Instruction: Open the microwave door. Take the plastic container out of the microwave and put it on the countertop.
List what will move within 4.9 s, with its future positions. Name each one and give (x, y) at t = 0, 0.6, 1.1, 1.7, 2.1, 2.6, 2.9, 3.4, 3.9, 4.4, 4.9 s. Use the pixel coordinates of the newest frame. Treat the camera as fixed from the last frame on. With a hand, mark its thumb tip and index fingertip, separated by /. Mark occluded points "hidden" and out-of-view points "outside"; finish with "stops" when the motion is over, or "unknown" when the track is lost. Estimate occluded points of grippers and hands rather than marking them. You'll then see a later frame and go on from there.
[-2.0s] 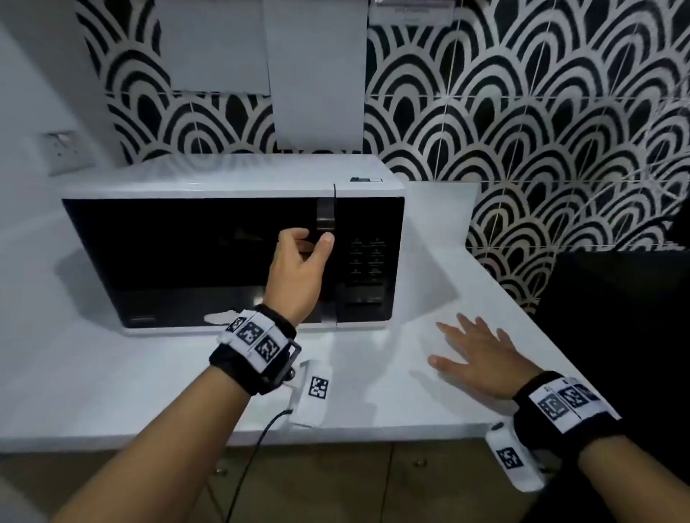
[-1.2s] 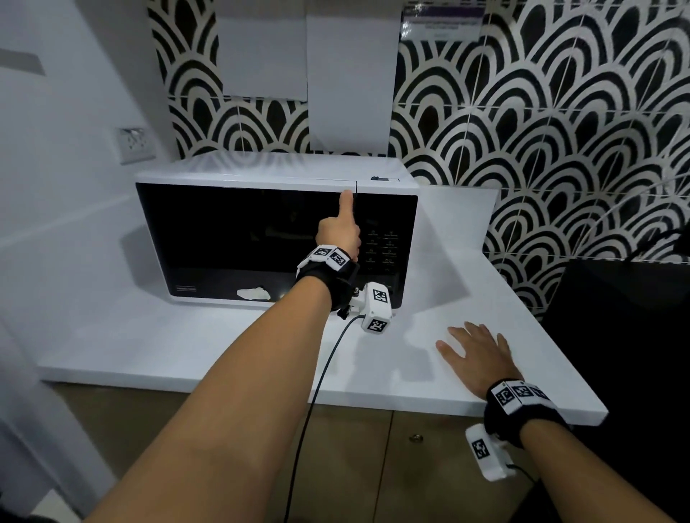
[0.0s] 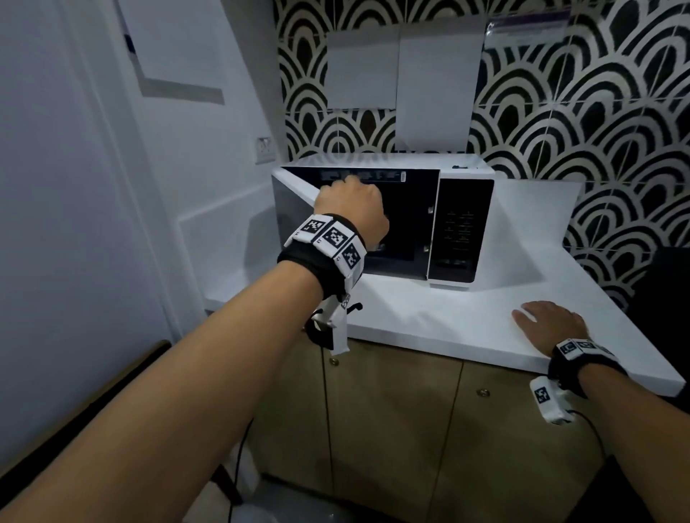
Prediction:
black microwave door with white trim: (299, 221) (233, 275) (225, 258) stops
clear plastic lidded container: hidden (366, 230) (366, 230) (366, 230) (368, 227) (369, 229) (379, 231) (458, 235) (555, 244) (539, 252) (531, 247)
left hand: (370, 207)/(361, 202) (274, 198)/(257, 205) (352, 213)/(335, 214) (362, 211)/(330, 218) (372, 223)/(345, 229) (370, 226)/(338, 230) (381, 226)/(350, 229) (450, 235)/(426, 238) (542, 241)/(505, 249) (529, 248)/(502, 250) (519, 245)/(498, 250)
right hand: (515, 313)/(523, 306) (515, 311)/(523, 307) (515, 312)/(524, 307) (519, 316)/(526, 307) (520, 315)/(525, 307) (520, 314)/(523, 306) (520, 316)/(524, 308) (563, 320)/(569, 311) (567, 321)/(571, 311) stops

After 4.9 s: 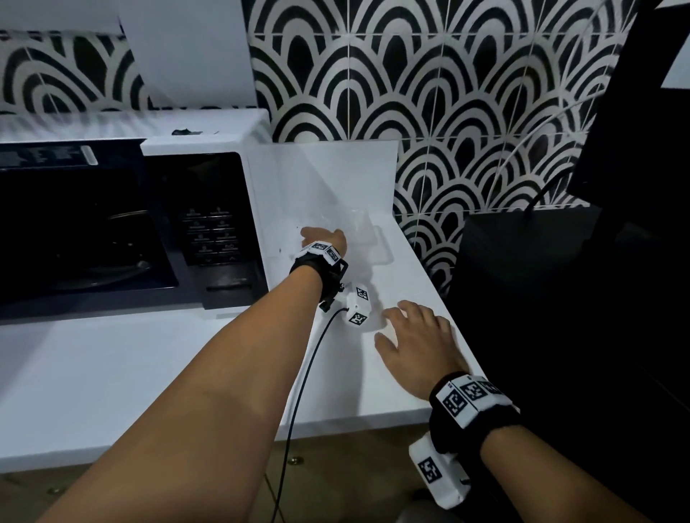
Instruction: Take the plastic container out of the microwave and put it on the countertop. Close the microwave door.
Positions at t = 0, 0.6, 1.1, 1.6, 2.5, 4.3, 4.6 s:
left hand: (332, 232)/(312, 239) (322, 235)/(318, 228) (341, 223)/(311, 234) (379, 188)/(354, 162) unknown

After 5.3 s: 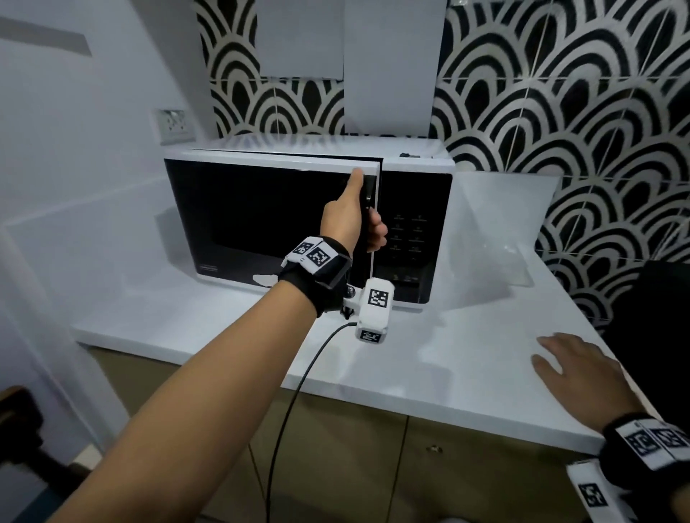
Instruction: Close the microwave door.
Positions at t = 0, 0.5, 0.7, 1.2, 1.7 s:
left hand: (361, 169)/(379, 219) (365, 164)/(365, 213) (365, 163)/(366, 214) (367, 162)/(368, 212) (368, 159)/(378, 213)

